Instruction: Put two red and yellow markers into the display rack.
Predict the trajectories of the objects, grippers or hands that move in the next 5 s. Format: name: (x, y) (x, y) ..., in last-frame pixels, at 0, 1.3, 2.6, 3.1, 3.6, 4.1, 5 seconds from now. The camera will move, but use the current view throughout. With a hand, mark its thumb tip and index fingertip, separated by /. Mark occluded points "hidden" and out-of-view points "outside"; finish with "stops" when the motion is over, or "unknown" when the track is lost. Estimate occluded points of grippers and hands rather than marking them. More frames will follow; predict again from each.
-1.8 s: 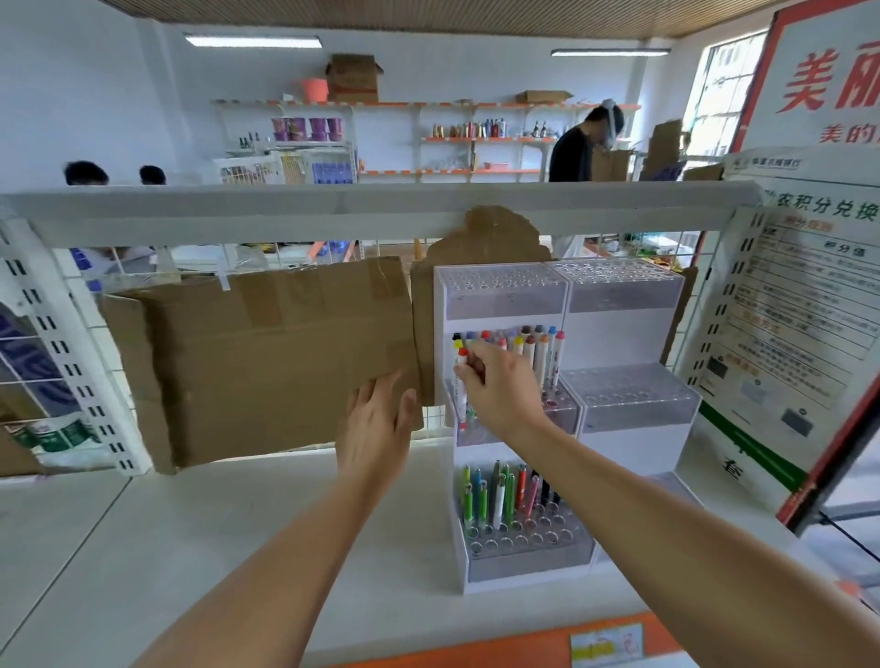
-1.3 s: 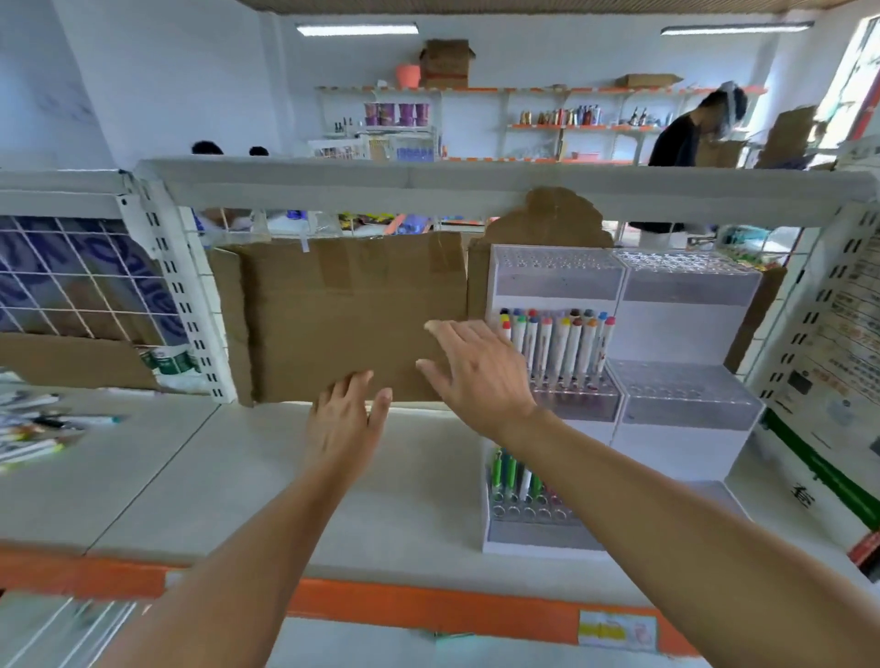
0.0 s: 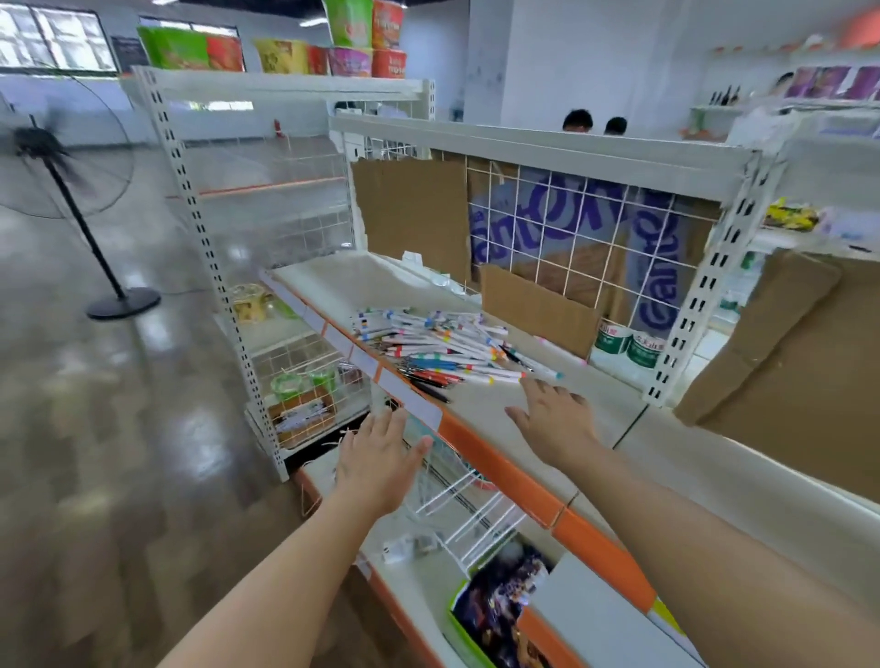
white marker with red cap: hidden hidden (808, 461) outside outside outside outside
left hand: (425, 432)/(402, 404) (474, 350)/(480, 324) (784, 473)/(785, 471) outside outside outside outside
right hand: (508, 400)/(522, 378) (511, 349)/(499, 337) outside outside outside outside outside

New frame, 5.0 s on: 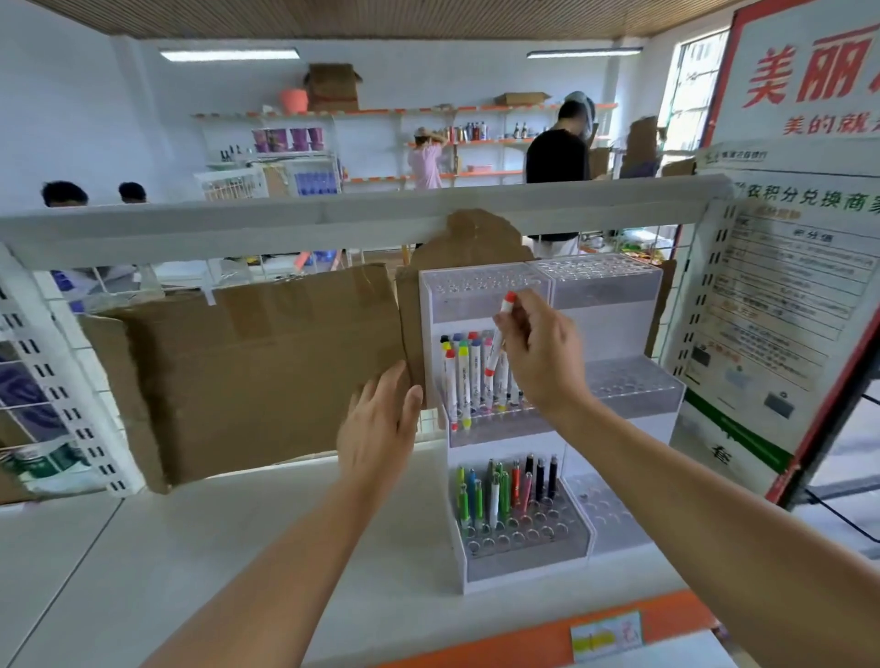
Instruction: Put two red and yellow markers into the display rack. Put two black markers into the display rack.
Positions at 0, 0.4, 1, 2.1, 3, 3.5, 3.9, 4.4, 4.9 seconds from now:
white marker with red cap: (500, 335) (488, 359) (480, 385) stops
left hand: (415, 385)/(401, 361) (415, 396)/(399, 370) (412, 413)/(396, 386) outside outside outside outside outside outside
right hand: (499, 310)/(501, 321) (485, 334)/(491, 348) (479, 358)/(484, 366) (80, 624)/(109, 546) outside outside outside outside outside

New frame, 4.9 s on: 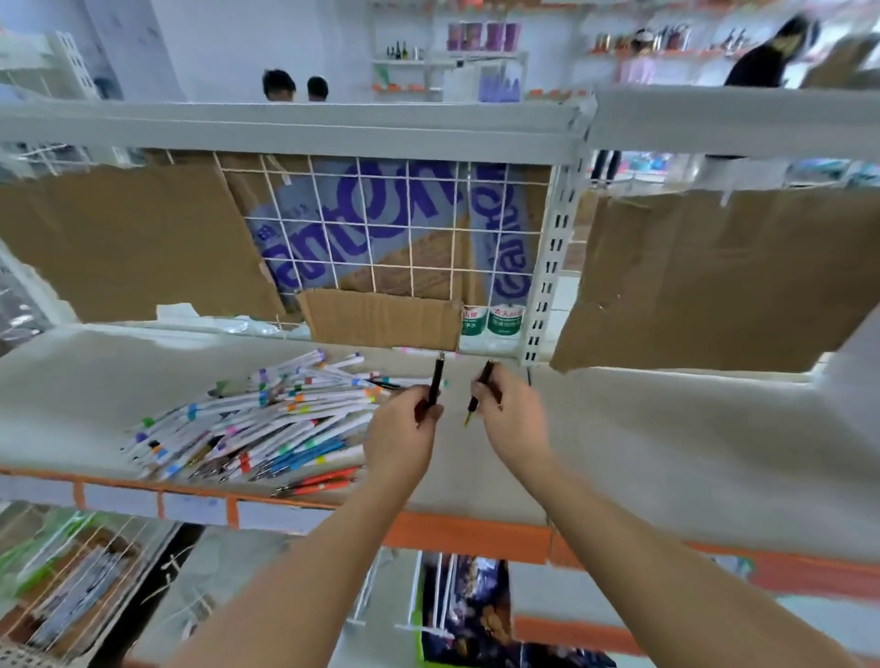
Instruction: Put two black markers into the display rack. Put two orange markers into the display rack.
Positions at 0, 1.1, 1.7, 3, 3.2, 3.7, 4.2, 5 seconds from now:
black pen: (480, 391) outside outside outside stops
black pen: (436, 383) outside outside outside outside outside hidden hidden
left hand: (433, 399)/(435, 395) outside outside outside outside outside outside (716, 560)/(619, 520)
right hand: (476, 382)/(472, 389) outside outside outside outside outside outside (773, 496)/(733, 428)

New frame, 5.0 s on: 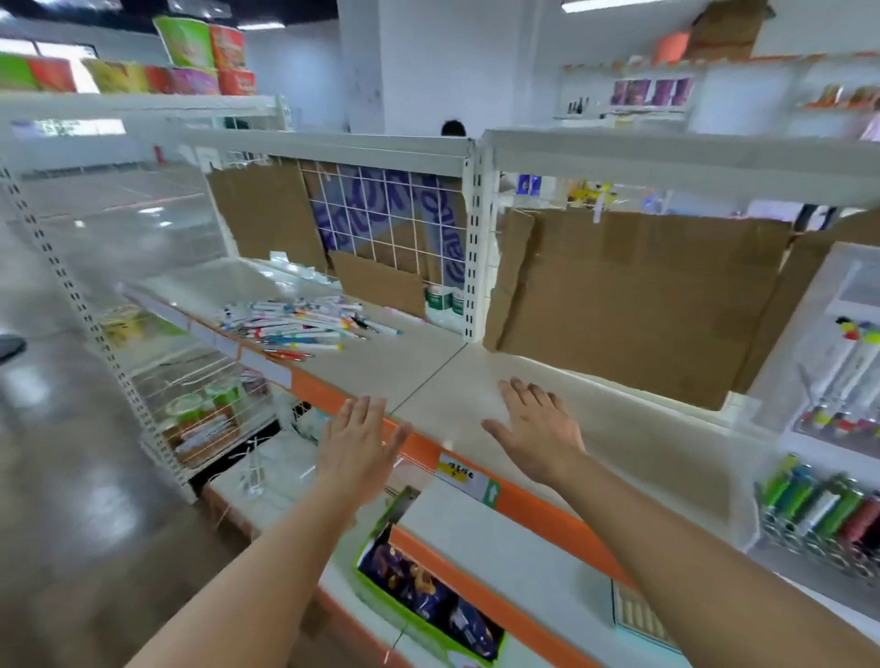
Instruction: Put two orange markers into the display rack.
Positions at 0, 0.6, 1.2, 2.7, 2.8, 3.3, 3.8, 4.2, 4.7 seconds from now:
orange pen: hidden (284, 352) (284, 352) (344, 314) (362, 317) (501, 404) (795, 563) outside outside
orange pen: hidden (287, 358) (287, 358) hidden hidden (481, 368) (647, 439) (736, 447) (765, 450)
left hand: (408, 420)/(381, 391) (247, 398)/(235, 376) (247, 351)/(236, 338) (335, 331)/(341, 335) (358, 338)/(358, 343) (467, 383)/(462, 387) (635, 455)/(629, 460) (730, 452)/(718, 468) (767, 459)/(761, 463)
right hand: (486, 412)/(501, 372) (311, 365)/(322, 349) (300, 345)/(296, 346) (338, 322)/(335, 327) (359, 325)/(356, 335) (522, 387)/(510, 406) (810, 557)/(802, 573) outside outside

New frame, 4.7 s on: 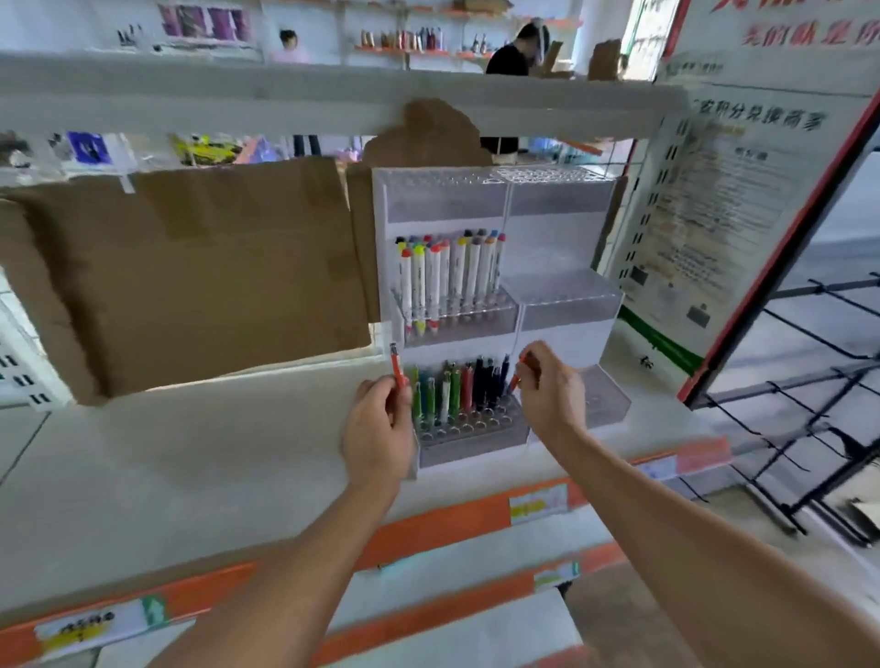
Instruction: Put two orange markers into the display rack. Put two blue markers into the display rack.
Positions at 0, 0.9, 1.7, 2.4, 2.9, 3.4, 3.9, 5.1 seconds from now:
orange pen: (399, 373) (399, 372) (429, 399) (423, 412) stops
left hand: (401, 383)/(401, 385) (403, 385)/(404, 386) (361, 401)/(359, 389) (313, 419)/(299, 397) (49, 590)/outside outside outside outside
right hand: (527, 363)/(524, 368) (481, 353)/(481, 355) (436, 373)/(436, 384) (404, 395)/(418, 378) (182, 511)/(184, 441) outside outside outside

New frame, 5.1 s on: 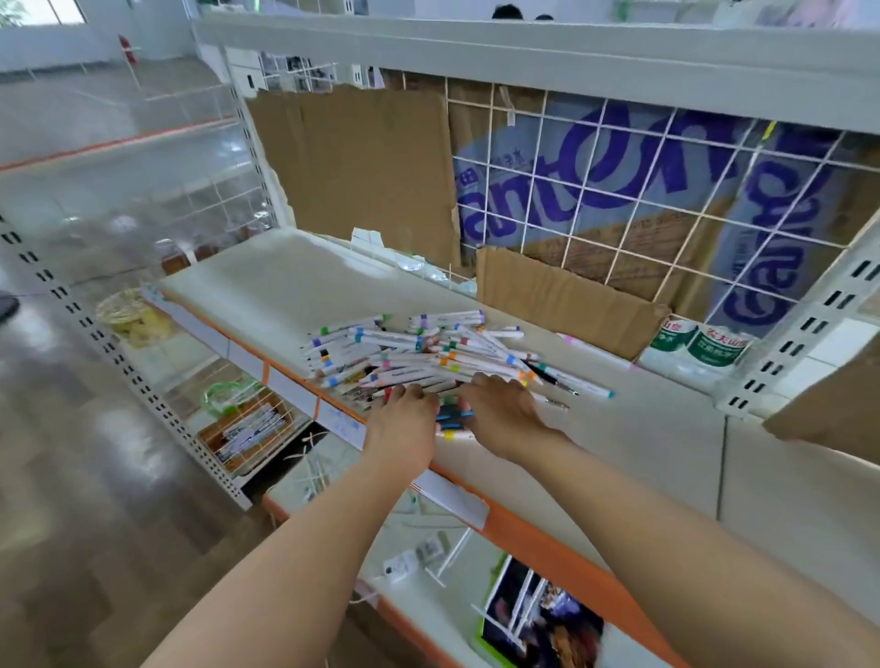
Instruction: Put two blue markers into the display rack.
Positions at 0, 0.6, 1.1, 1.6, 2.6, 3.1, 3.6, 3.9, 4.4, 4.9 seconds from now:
blue pen: (454, 416) (462, 408) (513, 388) (730, 472) hidden hidden outside outside outside outside
blue pen: hidden (449, 416) (484, 369) (573, 395) outside outside outside outside outside outside
left hand: (428, 416)/(430, 401) (435, 405)/(446, 395) (475, 380)/(478, 390) (562, 410)/(563, 400) outside outside outside outside unknown
right hand: (471, 408)/(463, 398) (462, 403)/(464, 400) (525, 367)/(524, 379) (727, 476)/(729, 448) unknown

